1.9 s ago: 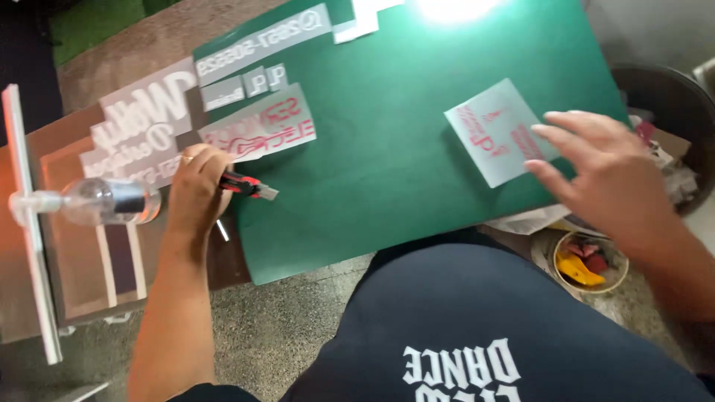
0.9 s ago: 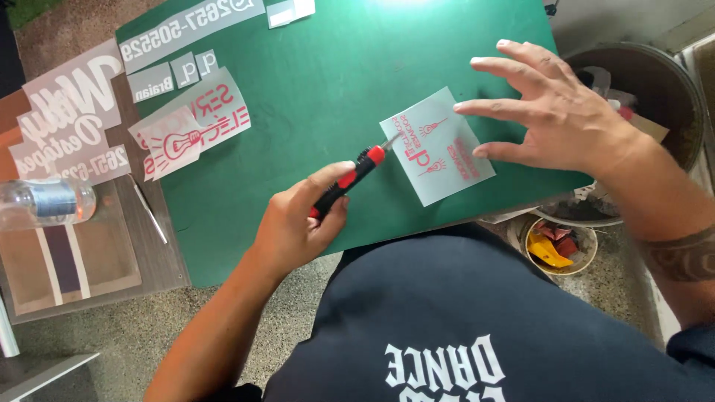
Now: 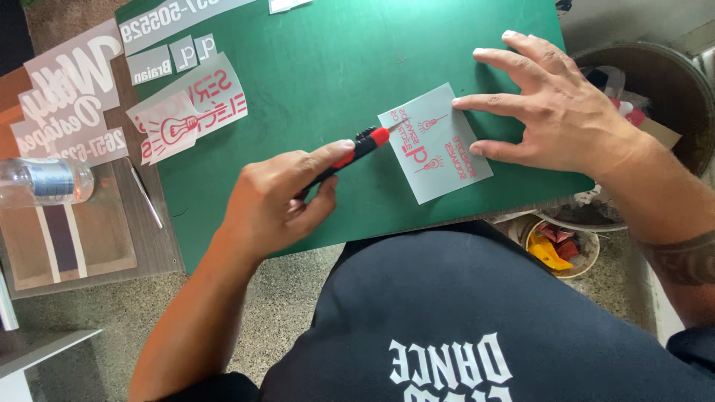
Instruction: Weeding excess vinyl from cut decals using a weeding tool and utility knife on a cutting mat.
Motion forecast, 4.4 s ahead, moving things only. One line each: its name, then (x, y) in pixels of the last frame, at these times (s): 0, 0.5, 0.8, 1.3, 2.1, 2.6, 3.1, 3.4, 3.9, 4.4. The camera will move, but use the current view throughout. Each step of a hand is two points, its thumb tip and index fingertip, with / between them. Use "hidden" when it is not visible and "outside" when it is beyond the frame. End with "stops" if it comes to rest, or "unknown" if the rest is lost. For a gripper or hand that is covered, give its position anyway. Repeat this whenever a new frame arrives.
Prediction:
red and black utility knife: (349, 155) (352, 155) (398, 142) (406, 135) (426, 134) (418, 139) (413, 146) (412, 157) (414, 223) (276, 132)
small translucent decal sheet with red lettering: (435, 143) (436, 142) (436, 141) (437, 141) (436, 141) (436, 141) (434, 139) (435, 142) (438, 144) (392, 88)
left hand: (329, 180)/(348, 151) (333, 179)/(354, 149) (370, 167)/(411, 136) (372, 160)/(422, 130) (403, 161)/(441, 130) (397, 163)/(438, 132) (391, 177)/(427, 139) (388, 188)/(422, 150) (382, 180)/(389, 185) (359, 140)/(323, 142)
right hand: (478, 154)/(458, 109) (477, 149)/(462, 109) (477, 145)/(464, 109) (477, 147)/(466, 109) (474, 131)/(465, 106) (463, 133)/(459, 101) (465, 133)/(460, 103) (465, 132)/(461, 103) (474, 115)/(464, 107) (478, 120)/(454, 90)

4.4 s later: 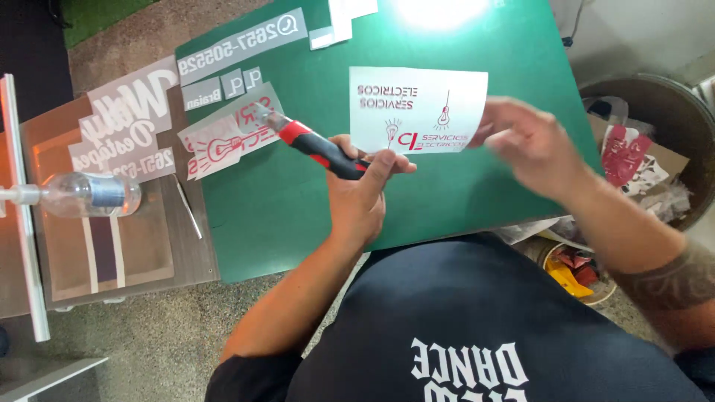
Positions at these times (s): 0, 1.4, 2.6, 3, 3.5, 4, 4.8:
red and black utility knife: (316, 146) (402, 91) (414, 155) (411, 149) (405, 140) (393, 133) (376, 139)
small translucent decal sheet with red lettering: (417, 109) (428, 150) stops
left hand: (389, 153)/(356, 156) (394, 138)/(385, 110) (392, 171)/(424, 154) (387, 156)/(422, 151) (387, 136)/(418, 143) (373, 130)/(407, 138) (355, 150)/(388, 140)
right hand: (495, 134)/(472, 111) (455, 170)/(444, 137) stops

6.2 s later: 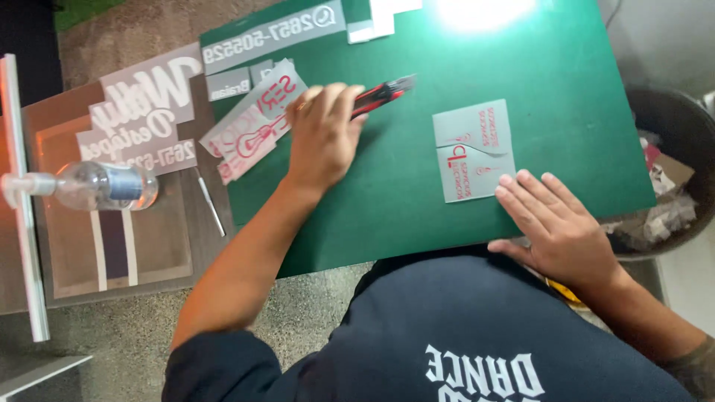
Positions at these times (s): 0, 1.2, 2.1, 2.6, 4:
red and black utility knife: (371, 99) outside stops
small translucent decal sheet with red lettering: (474, 151) (473, 149) (292, 119) (308, 127) (293, 156)
left hand: (364, 117)/(360, 91) (474, 227)/(459, 155) (254, 115)/(254, 118) (271, 120)/(256, 139) (196, 113)/(178, 114)
right hand: (486, 243)/(500, 189) (488, 196)/(510, 127) (490, 145)/(500, 80) (377, 171)/(386, 87) (279, 130)/(288, 122)

